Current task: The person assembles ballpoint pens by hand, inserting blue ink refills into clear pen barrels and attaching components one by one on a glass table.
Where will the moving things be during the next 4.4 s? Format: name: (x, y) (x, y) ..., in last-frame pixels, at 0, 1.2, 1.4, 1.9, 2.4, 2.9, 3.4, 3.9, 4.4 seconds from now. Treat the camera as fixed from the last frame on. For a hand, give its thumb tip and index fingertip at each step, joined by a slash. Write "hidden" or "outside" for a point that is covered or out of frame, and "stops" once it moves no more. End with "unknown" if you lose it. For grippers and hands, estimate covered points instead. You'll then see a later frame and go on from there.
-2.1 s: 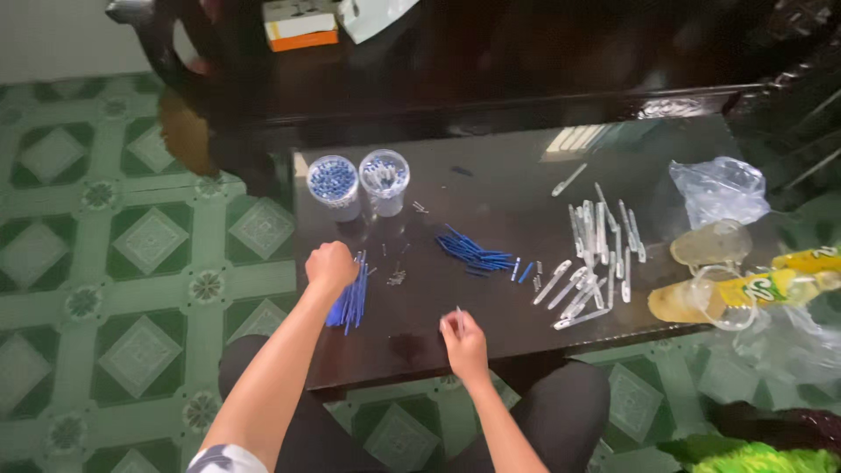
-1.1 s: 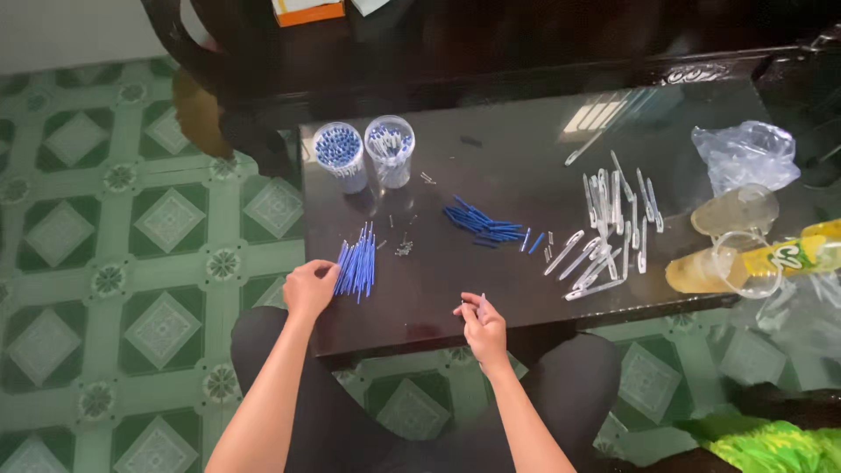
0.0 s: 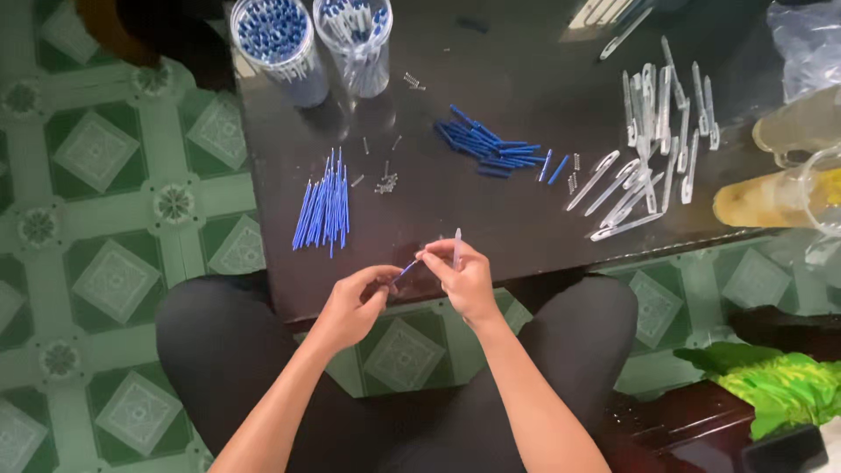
clear pen barrel: (457, 250) (438, 271) (437, 271) (450, 254) (425, 272) (317, 217) (300, 231) (301, 238) (304, 242)
blue ink refill: (405, 272) (399, 286) (397, 287) (413, 292) (406, 296) (349, 263) stops
blue pen plunger: hidden hidden hidden hidden hidden hidden (422, 250) (404, 266) (386, 271)
small metal spring: (419, 258) (404, 279) (402, 280) hidden hidden hidden hidden hidden hidden
left hand: (382, 291)/(398, 273) (392, 295)/(402, 280) (393, 294)/(399, 283) (400, 308)/(400, 299) (402, 310)/(403, 289) (347, 257)/(348, 245) (343, 251)/(344, 243) (345, 253)/(345, 246) (351, 255)/(351, 248)
right hand: (421, 256)/(423, 248) (406, 277)/(411, 258) (404, 279)/(409, 260) (460, 244)/(451, 231) (428, 262)/(428, 260) (460, 161)/(467, 150) (425, 250)/(428, 229) (417, 266)/(416, 262) (396, 281)/(399, 276)

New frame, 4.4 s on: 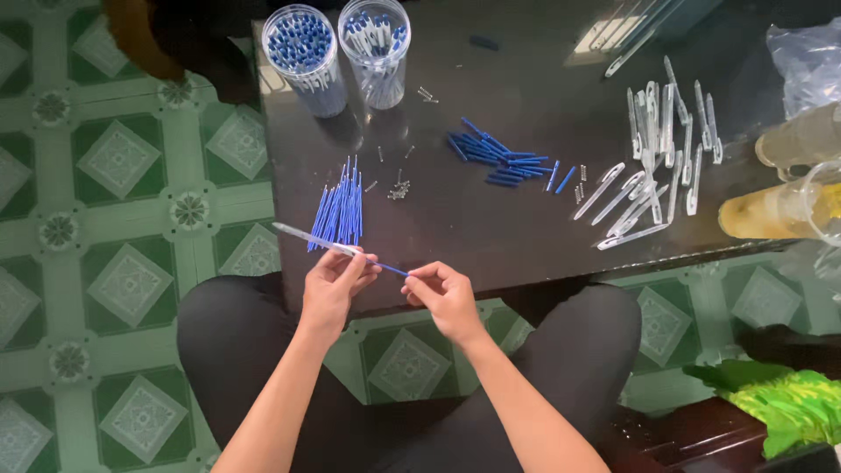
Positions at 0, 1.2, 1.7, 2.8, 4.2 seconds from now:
clear pen barrel: (319, 240) (360, 258) (327, 206) hidden hidden
left hand: (363, 254)/(364, 248) (405, 284)/(401, 279) (343, 251)/(350, 237) (351, 134)/(343, 98) (318, 225)/(314, 223)
right hand: (406, 280)/(409, 276) (400, 287)/(398, 284) (407, 280)/(406, 277) (427, 257)/(421, 256) (558, 224)/(505, 214)

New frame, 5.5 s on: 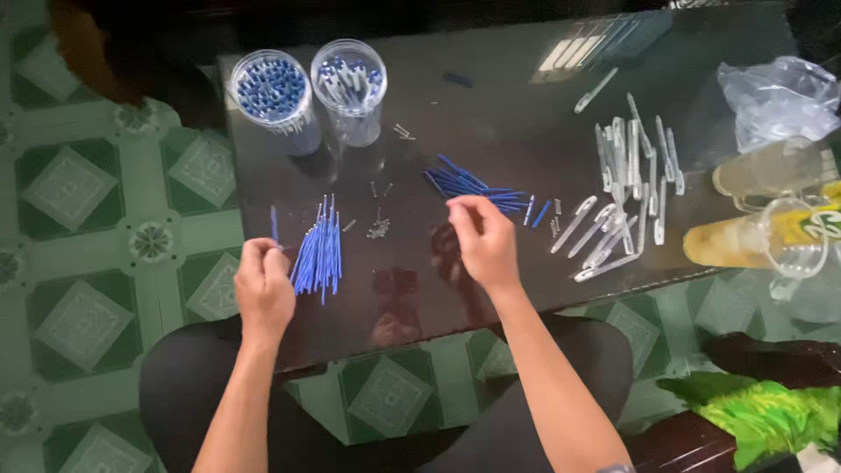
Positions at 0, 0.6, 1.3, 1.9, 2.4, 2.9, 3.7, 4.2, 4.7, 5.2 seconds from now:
clear pen barrel: (595, 89) (595, 89) (595, 89) (595, 89) (595, 89) (595, 89) (595, 89) (588, 82) (452, 252) (444, 256)
blue ink refill: (275, 233) (291, 222) (407, 298) (414, 300) (406, 307) (388, 303) (386, 288) (376, 273) (399, 297) (406, 295)
small metal spring: hidden hidden (431, 277) (427, 282) (409, 299) (387, 281) (387, 273) (378, 261) (407, 290) hidden
left hand: (272, 255)/(282, 251) (286, 244)/(295, 246) (398, 317)/(402, 316) (405, 320)/(410, 318) (409, 317)/(412, 310) (392, 296)/(390, 291) (389, 288)/(386, 288) (380, 275)/(379, 276) (400, 308)/(398, 300) (400, 308)/(396, 303)
right hand: (452, 208)/(448, 204) (389, 192)/(387, 193) (439, 270)/(436, 260) (431, 276)/(430, 266) (408, 311)/(407, 300) (474, 225)/(475, 219) (557, 117)/(565, 109) (575, 109)/(593, 112) (441, 263)/(441, 253) (430, 269)/(432, 259)

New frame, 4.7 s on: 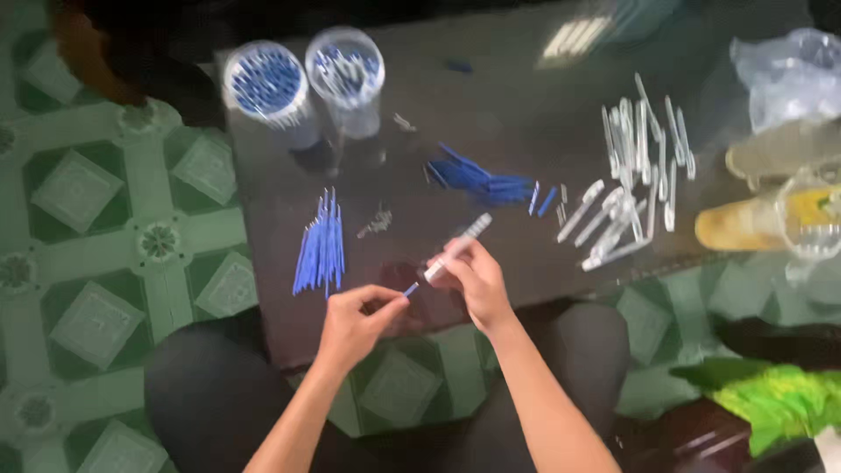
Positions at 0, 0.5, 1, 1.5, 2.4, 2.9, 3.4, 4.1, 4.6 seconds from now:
clear pen barrel: (457, 247) (450, 251) (407, 260) (282, 250) (288, 256) (291, 257) (315, 266) (351, 277) (354, 277)
blue ink refill: (405, 294) (411, 292) (403, 292) (344, 271) (340, 269) (345, 274) (357, 278) hidden hidden
blue pen plunger: (497, 224) (497, 224) (497, 224) (469, 242) (387, 290) (389, 296) (386, 302) (388, 310) hidden
left hand: (406, 305)/(403, 297) (406, 305)/(402, 300) (410, 305)/(401, 290) (332, 264)/(329, 257) (338, 265)/(336, 259) (340, 268)/(339, 262) (365, 275)/(361, 275) (395, 294)/(387, 297) (395, 297)/(389, 297)
right hand: (447, 259)/(446, 248) (436, 265)/(437, 254) (414, 282)/(413, 267) (480, 240)/(478, 239) (407, 288)/(402, 284) (409, 288)/(402, 287) (404, 297)/(397, 293) (394, 302)/(392, 306) (393, 306)/(388, 307)

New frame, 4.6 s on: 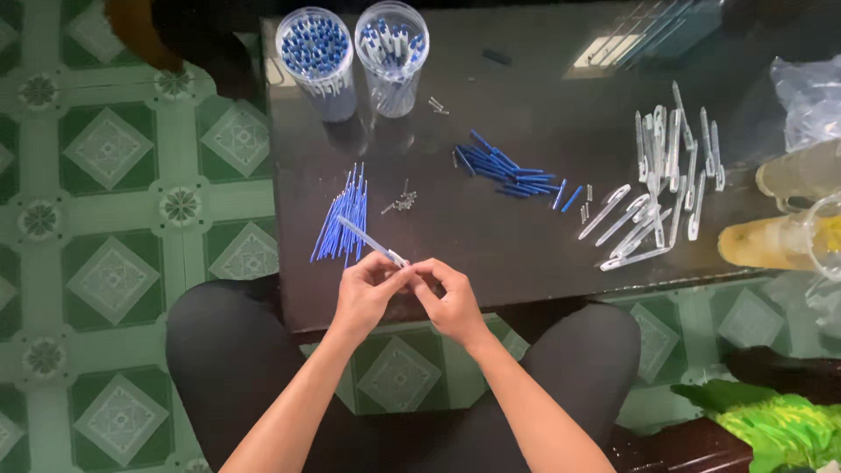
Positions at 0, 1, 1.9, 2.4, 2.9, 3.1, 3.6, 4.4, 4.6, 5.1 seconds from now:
clear pen barrel: (373, 243) (380, 255) (376, 253) (384, 228) hidden hidden hidden hidden hidden hidden
clear pen barrel: (605, 212) (605, 212) (605, 212) (605, 212) (605, 212) (605, 212) (605, 212) (620, 206) (572, 209) (449, 172)
blue ink refill: hidden hidden hidden hidden hidden hidden hidden (324, 216) (314, 198) (352, 225)
left hand: (410, 269)/(404, 268) (379, 252)/(385, 247) (376, 251)/(386, 247) (405, 266)/(409, 250) (335, 41)/(333, 63) (363, 27)/(344, 34) (315, 240)/(299, 223) (318, 229)/(313, 232) (312, 213)/(309, 212) (346, 231)/(356, 212)
right hand: (408, 277)/(403, 277) (420, 270)/(419, 272) (420, 269)/(417, 273) (409, 275)/(412, 281) (422, 264)/(422, 274) (423, 264)/(422, 273) (458, 240)/(455, 238) (627, 227)/(630, 233) (589, 218)/(587, 223) (442, 172)/(453, 162)

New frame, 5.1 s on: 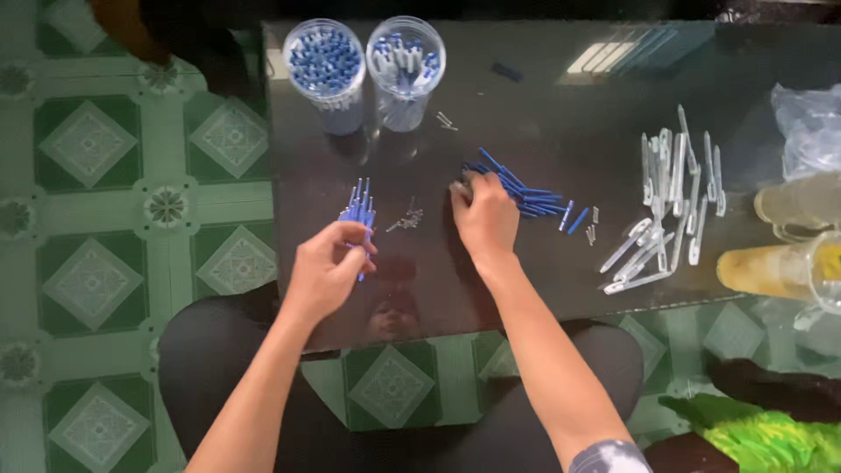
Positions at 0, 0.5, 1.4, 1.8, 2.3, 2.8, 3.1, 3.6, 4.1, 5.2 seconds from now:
clear pen barrel: (461, 191) (438, 255) (462, 281) (461, 281) (468, 289) (468, 281) (449, 290) (375, 234) (317, 225) (328, 240)
blue ink refill: (364, 246) (394, 277) (419, 297) (418, 297) (420, 297) (432, 319) (424, 319) (398, 290) (371, 260) (385, 268)
blue pen plunger: hidden hidden (477, 179) (477, 179) (477, 179) (477, 179) (477, 179) (477, 179) (460, 188) (433, 284)
left hand: (358, 252)/(369, 233) (380, 297)/(392, 282) (405, 315)/(417, 304) (405, 314)/(418, 299) (412, 313)/(420, 300) (425, 329)/(431, 318) (426, 331)/(428, 307) (397, 283)/(398, 265) (365, 254)/(358, 239) (381, 263)/(374, 255)
right hand: (455, 191)/(466, 181) (435, 261)/(431, 241) (438, 285)/(437, 279) (435, 287)/(433, 283) (481, 258)/(464, 250) (491, 264)/(484, 252) (464, 271)/(456, 270) (476, 207)/(475, 209) (457, 195)/(463, 195) (437, 289)/(442, 284)

